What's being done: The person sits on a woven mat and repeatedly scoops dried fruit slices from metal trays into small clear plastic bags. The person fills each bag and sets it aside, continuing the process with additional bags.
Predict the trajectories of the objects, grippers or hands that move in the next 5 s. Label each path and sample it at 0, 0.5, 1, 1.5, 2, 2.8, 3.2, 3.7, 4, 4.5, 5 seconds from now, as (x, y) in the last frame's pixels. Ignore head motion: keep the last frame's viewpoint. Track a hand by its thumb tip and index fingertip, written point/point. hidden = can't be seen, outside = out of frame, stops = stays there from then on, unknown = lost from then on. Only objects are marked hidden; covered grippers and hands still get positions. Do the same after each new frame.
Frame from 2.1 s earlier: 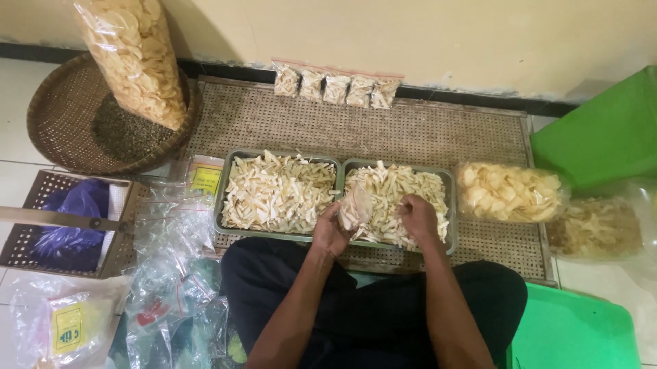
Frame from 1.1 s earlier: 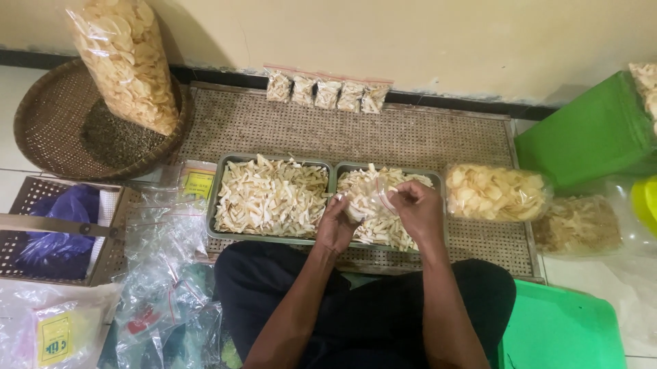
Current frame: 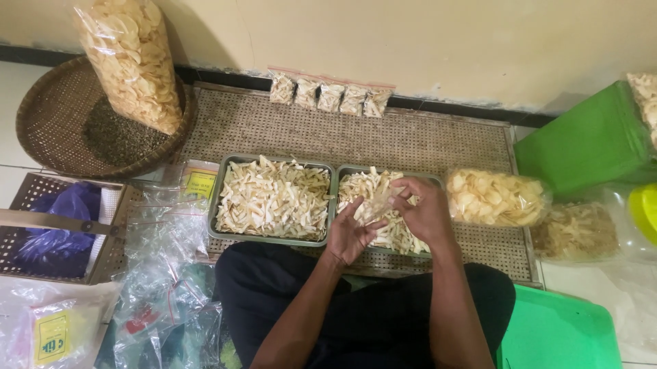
small clear zip bag: (376, 203) (385, 210) (348, 200) (347, 199) (362, 199) (371, 193) (352, 197) (343, 210) (353, 209) (369, 205) (372, 200)
left hand: (353, 203)/(363, 197) (369, 203)/(378, 202) (324, 193)/(334, 195) (325, 191)/(329, 199) (342, 196)/(342, 200) (354, 205)/(354, 196) (339, 205)/(339, 204) (329, 218)/(330, 211) (337, 218)/(339, 212) (351, 215)/(347, 209) (357, 215)/(352, 208)
right hand: (389, 203)/(390, 187) (402, 208)/(402, 179) (395, 205)/(394, 199) (380, 216)/(379, 207) (414, 181)/(412, 180) (390, 196)/(391, 195) (407, 185)/(406, 185) (398, 197)/(400, 197) (401, 202)/(402, 200) (411, 192)/(411, 187) (395, 194)/(392, 186)

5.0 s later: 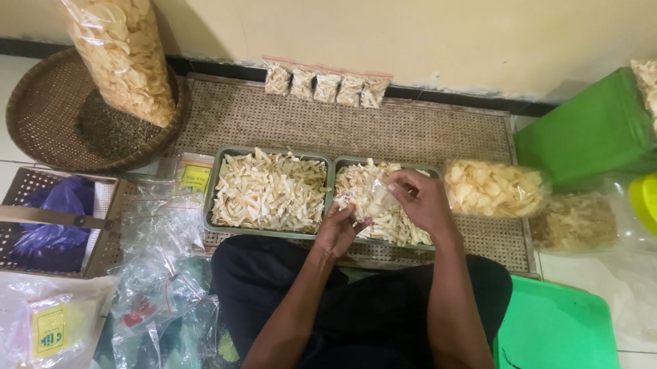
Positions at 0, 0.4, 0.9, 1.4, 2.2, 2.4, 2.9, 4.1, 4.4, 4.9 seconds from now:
small clear zip bag: (368, 193) (350, 194) (348, 194) (354, 195) (346, 193) (342, 188) (345, 192) stops
left hand: (353, 207)/(348, 200) (335, 205)/(330, 204) (333, 204)/(325, 207) (335, 205)/(333, 200) (332, 202)/(336, 202) (324, 199)/(331, 199) (328, 204)/(329, 201) (325, 202)/(326, 194) stops
right hand: (391, 186)/(387, 178) (396, 202)/(397, 202) (388, 219)/(389, 216) (398, 196)/(402, 191) (396, 203)/(394, 205) (387, 233)/(388, 234) (390, 222)/(391, 220) (385, 245)/(398, 235) (387, 243)/(399, 233) (396, 224)/(400, 224)

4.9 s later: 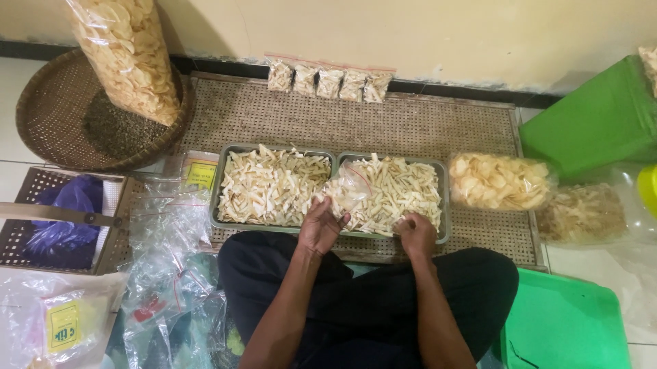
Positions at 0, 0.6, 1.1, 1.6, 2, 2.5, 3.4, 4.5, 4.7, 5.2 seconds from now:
small clear zip bag: (345, 189) (360, 195) (362, 196) (363, 195) (363, 195) (367, 196) (319, 187) (359, 191) stops
left hand: (327, 201)/(327, 194) (341, 203)/(341, 196) (344, 204)/(344, 196) (347, 193)/(351, 195) (334, 187)/(351, 211) (338, 187)/(357, 183) (295, 189)/(315, 188) (333, 183)/(341, 186) (330, 184)/(343, 184) (337, 189)/(353, 190)
right hand: (401, 219)/(404, 218) (408, 185)/(412, 185) (384, 186)/(380, 180) (378, 190)/(386, 195) (376, 192)/(389, 198) (387, 198)/(387, 195) (347, 235)/(347, 227) (378, 174)/(378, 175) stops

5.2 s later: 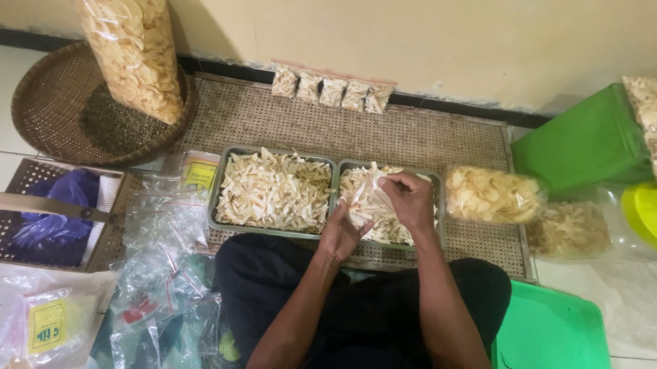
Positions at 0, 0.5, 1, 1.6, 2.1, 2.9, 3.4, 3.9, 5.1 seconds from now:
small clear zip bag: (366, 200) (368, 200) (363, 198) (369, 201) (335, 194) (341, 198) (354, 197) (364, 201) (365, 199)
pinch of pale dried slices: hidden hidden hidden hidden hidden hidden (397, 186) (374, 187) hidden
left hand: (340, 195)/(356, 196) (339, 194)/(357, 197) (339, 195)/(356, 201) (341, 196)/(355, 199) (312, 193)/(326, 196) (317, 196)/(331, 199) (330, 195)/(332, 201) (341, 195)/(348, 196) (358, 214)/(353, 196)
right hand: (380, 180)/(382, 181) (381, 195)/(383, 198) (396, 190)/(402, 170) (385, 199)/(389, 192) (380, 201)/(378, 200) (379, 211)/(381, 214) (404, 194)/(404, 199) (378, 189)/(383, 195) (383, 199)/(382, 197)

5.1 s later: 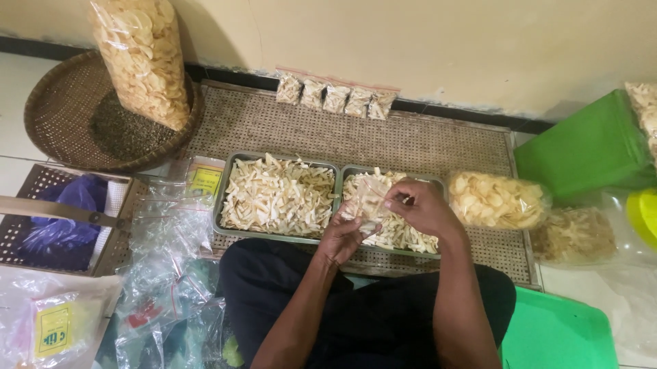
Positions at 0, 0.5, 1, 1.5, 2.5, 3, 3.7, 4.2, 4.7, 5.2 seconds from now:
small clear zip bag: (370, 205) (370, 209) (367, 209) (358, 198) (361, 202) (363, 202) (367, 201) (371, 204) (373, 203) (365, 196)
left hand: (362, 219)/(358, 202) (353, 207)/(361, 197) (362, 226)/(359, 199) (345, 205)/(337, 211) (351, 216)/(348, 209) (362, 216)/(355, 198) (367, 214)/(358, 193) (367, 215)/(361, 195) (369, 214)/(365, 194) (345, 195)/(353, 194)
right hand: (387, 205)/(386, 202) (377, 215)/(373, 203) (381, 210)/(381, 207) (392, 179)/(393, 181) (396, 191)/(394, 183) (382, 194)/(384, 186) (388, 189)/(384, 184) (387, 190)/(383, 192) (387, 196)/(381, 192) (400, 184)/(399, 178)

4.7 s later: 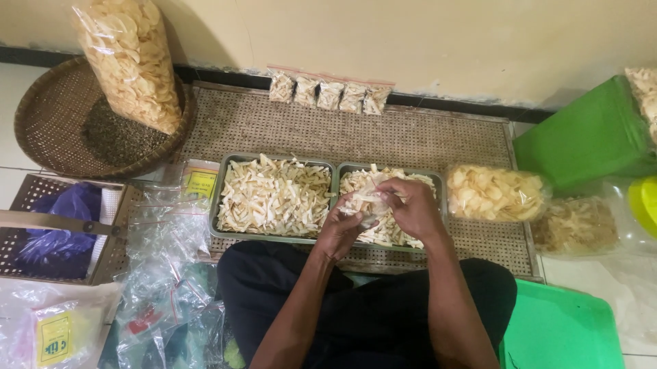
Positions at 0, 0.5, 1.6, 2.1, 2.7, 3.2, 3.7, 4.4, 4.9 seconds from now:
small clear zip bag: (368, 202) (361, 194) (347, 202) (346, 202) (361, 202) (358, 204) (357, 196) stops
left hand: (364, 214)/(360, 192) (340, 195)/(349, 193) (329, 202)/(339, 202) (333, 208)/(335, 204) (354, 215)/(346, 208) (350, 211)/(336, 220) (347, 213)/(341, 211) (340, 211)/(330, 214) (341, 212)/(329, 219)
right hand: (381, 195)/(375, 192) (394, 182)/(393, 176) (388, 209)/(395, 204) (398, 201)/(398, 197) (384, 195)/(386, 195) (378, 197)/(371, 202) (408, 180)/(402, 174) (410, 225)/(411, 219) (413, 218)/(414, 213)

